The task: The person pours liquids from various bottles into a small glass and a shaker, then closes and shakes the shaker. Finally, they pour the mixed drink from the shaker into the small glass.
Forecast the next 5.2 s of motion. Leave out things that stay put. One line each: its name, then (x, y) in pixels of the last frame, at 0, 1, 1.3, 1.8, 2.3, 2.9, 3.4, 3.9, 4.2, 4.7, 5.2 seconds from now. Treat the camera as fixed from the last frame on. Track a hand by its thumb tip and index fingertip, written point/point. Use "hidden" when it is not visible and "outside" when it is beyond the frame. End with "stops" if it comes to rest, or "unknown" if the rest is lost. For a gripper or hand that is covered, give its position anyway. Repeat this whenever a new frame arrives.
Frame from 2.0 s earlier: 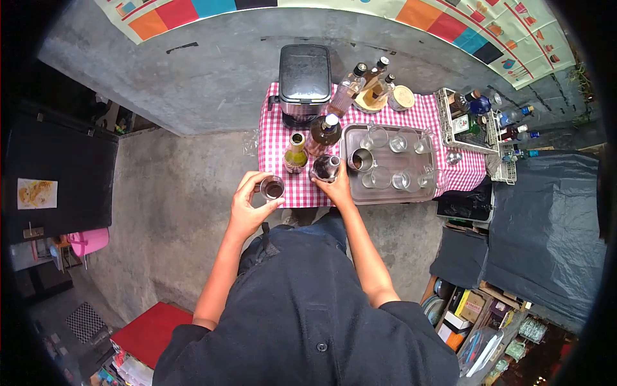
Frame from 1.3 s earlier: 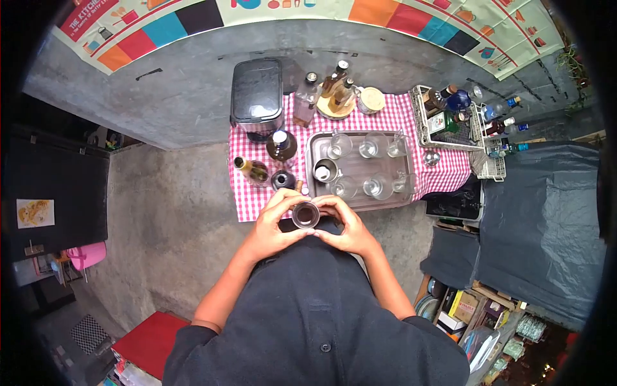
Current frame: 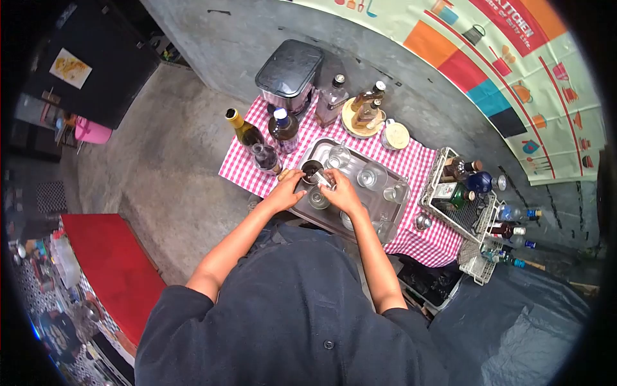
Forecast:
small clear shot glass: (325, 179) (280, 193) (250, 184) (216, 160) (208, 156) (211, 151) (223, 158) (285, 156) (315, 165) (361, 167) (373, 177)
clear wine bottle with pink label: (266, 159) (266, 159) (266, 159) (266, 159) (269, 160) (271, 159) (276, 184) (339, 205) (378, 197) (409, 202) (419, 207)
left hand: (305, 193)/(304, 174) (274, 206)/(285, 183) (246, 197)/(256, 176) (214, 172)/(222, 153) (207, 169)/(215, 149) (208, 165)/(218, 145) (217, 175)/(234, 153) (281, 175)/(296, 149) (313, 184)/(324, 156) (361, 186)/(367, 156) (371, 196)/(377, 165)
right hand: (319, 187)/(325, 174) (275, 203)/(290, 186) (255, 200)/(274, 176) (254, 173)/(282, 144) (255, 169)/(276, 148) (256, 166)/(280, 150) (264, 189)/(301, 174) (329, 213)/(357, 181) (355, 214)/(383, 175) (402, 225)/(411, 186) (417, 233)/(423, 195)

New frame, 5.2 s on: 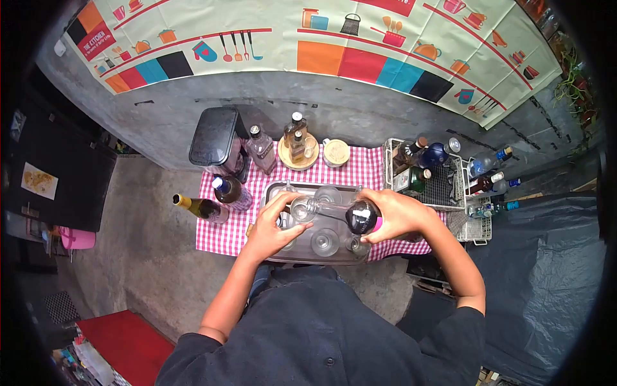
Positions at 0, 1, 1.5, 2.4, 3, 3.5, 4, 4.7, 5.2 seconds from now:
small clear shot glass: (303, 209) (311, 220) (310, 221) (308, 226) (302, 227) (293, 225) (230, 227) (163, 230) (165, 229)
clear wine bottle with pink label: (361, 216) (372, 225) (372, 226) (370, 232) (365, 233) (357, 234) (296, 244) (220, 221) (221, 220)
left hand: (309, 226)/(302, 198) (316, 235)/(309, 207) (317, 236)/(309, 208) (315, 241)/(307, 213) (308, 242)/(302, 215) (300, 241)/(292, 211) (236, 243)/(231, 212) (167, 242)/(164, 220) (169, 241)/(167, 220)
right hand: (367, 241)/(361, 203) (381, 246)/(376, 211) (382, 245)/(376, 211) (381, 254)/(379, 217) (377, 253)/(374, 218) (369, 254)/(367, 218) (293, 270)/(301, 225) (214, 235)/(229, 209) (216, 234)/(229, 208)

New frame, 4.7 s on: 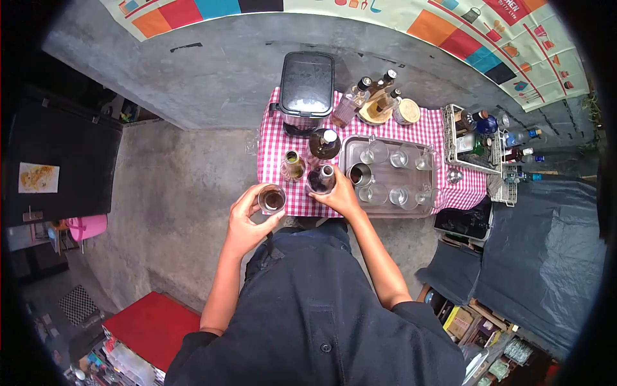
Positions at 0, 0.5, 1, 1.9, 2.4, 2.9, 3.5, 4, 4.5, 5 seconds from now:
small clear shot glass: (272, 199) (274, 197) (337, 214) (375, 183) (372, 180) (373, 183) (351, 204) (291, 203) (269, 204) (267, 204)
left hand: (280, 214)/(273, 185) (282, 212)/(276, 184) (335, 229)/(343, 200) (363, 197)/(357, 178) (358, 200)/(355, 183) (361, 203)/(355, 190) (356, 221)/(352, 194) (300, 217)/(291, 193) (279, 218)/(269, 193) (277, 219)/(267, 195)
right hand: (311, 196)/(325, 166) (308, 194)/(322, 165) (346, 234)/(348, 200) (378, 194)/(379, 180) (373, 187)/(375, 179) (379, 188)/(373, 178) (353, 222)/(352, 194) (326, 200)/(334, 161) (313, 199)/(323, 163) (310, 194)/(321, 167)

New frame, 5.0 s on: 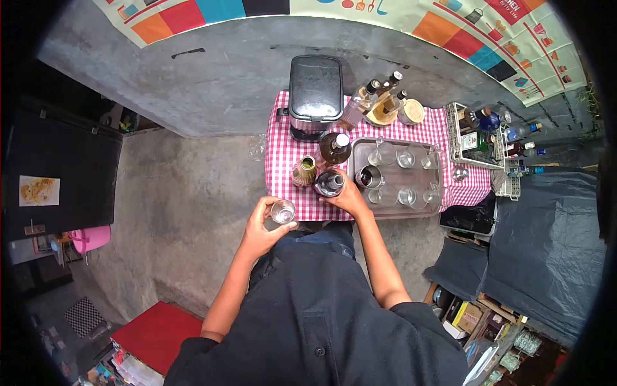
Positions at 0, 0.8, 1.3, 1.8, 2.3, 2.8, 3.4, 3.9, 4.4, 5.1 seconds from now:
small clear shot glass: (282, 211) (297, 210) (375, 185) (425, 177) (446, 179) (454, 182) (457, 183) stops
clear wine bottle with pink label: (329, 183) (371, 197) (439, 187) (469, 191) (486, 190) (494, 188) (499, 189) (500, 189) stops
left hand: (293, 226)/(282, 202) (308, 227)/(299, 197) (381, 205)/(378, 173) (431, 194)/(424, 165) (450, 194)/(445, 168) (455, 195)/(452, 171) (459, 197)/(456, 171) stops
right hand: (322, 199)/(331, 171) (361, 214)/(382, 180) (425, 211)/(429, 168) (467, 215)/(468, 177) (489, 208)/(486, 177) (498, 206)/(493, 175) (501, 206)/(496, 175) (501, 205)/(499, 179) stops

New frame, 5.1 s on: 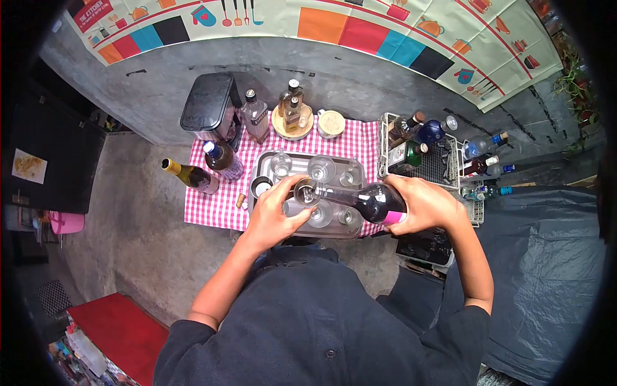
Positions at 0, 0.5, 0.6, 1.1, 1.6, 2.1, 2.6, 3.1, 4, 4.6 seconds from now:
small clear shot glass: (308, 192) (298, 191) (291, 190) (222, 190) (162, 204) (147, 208) (155, 208) (184, 215) (268, 197) (267, 194)
clear wine bottle with pink label: (378, 203) (366, 202) (358, 203) (268, 207) (205, 194) (206, 190) stops
left hand: (312, 210)/(305, 176) (300, 208)/(296, 175) (292, 207)/(288, 173) (222, 208)/(218, 175) (163, 217)/(159, 192) (150, 221)/(145, 197) (156, 221)/(152, 196) (183, 228)/(182, 202) (252, 211)/(250, 185) (251, 211)/(251, 196)
right hand: (393, 227)/(392, 190) (382, 229)/(382, 192) (372, 231)/(372, 190) (277, 240)/(285, 199) (208, 212)/(222, 184) (205, 202)/(221, 179) (210, 205)/(223, 180) (212, 229)/(216, 206) (266, 208)/(273, 194) (266, 199)/(276, 196)

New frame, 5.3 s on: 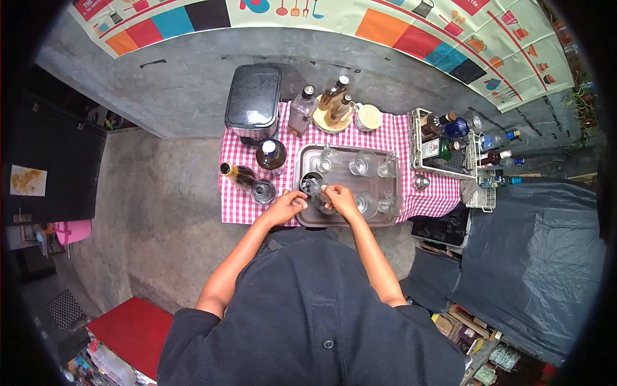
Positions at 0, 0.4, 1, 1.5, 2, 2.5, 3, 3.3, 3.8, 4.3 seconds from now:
small clear shot glass: (317, 188) (312, 203) (247, 222) (247, 200) (248, 199) (247, 199) (243, 199) hidden hidden hidden
steel cocktail shaker cup: (311, 183) (311, 183) (311, 183) (311, 183) (311, 183) (310, 185) (316, 185) (338, 194) (396, 201) (399, 199)
left hand: (305, 206)/(305, 199) (304, 207)/(305, 199) (253, 228)/(245, 213) (248, 208)/(241, 194) (249, 206)/(241, 192) (248, 211)/(238, 193) (226, 219)/(221, 205) (246, 222)/(248, 187) (387, 224)/(388, 180) (405, 218)/(397, 184)
right hand: (322, 186)/(323, 192) (316, 205)/(314, 198) (275, 229)/(279, 210) (315, 195)/(330, 172) (310, 199)/(319, 168) (313, 201)/(309, 173) (317, 202)/(318, 171) (336, 212)/(344, 175) (401, 221)/(411, 178) (425, 195)/(437, 178)

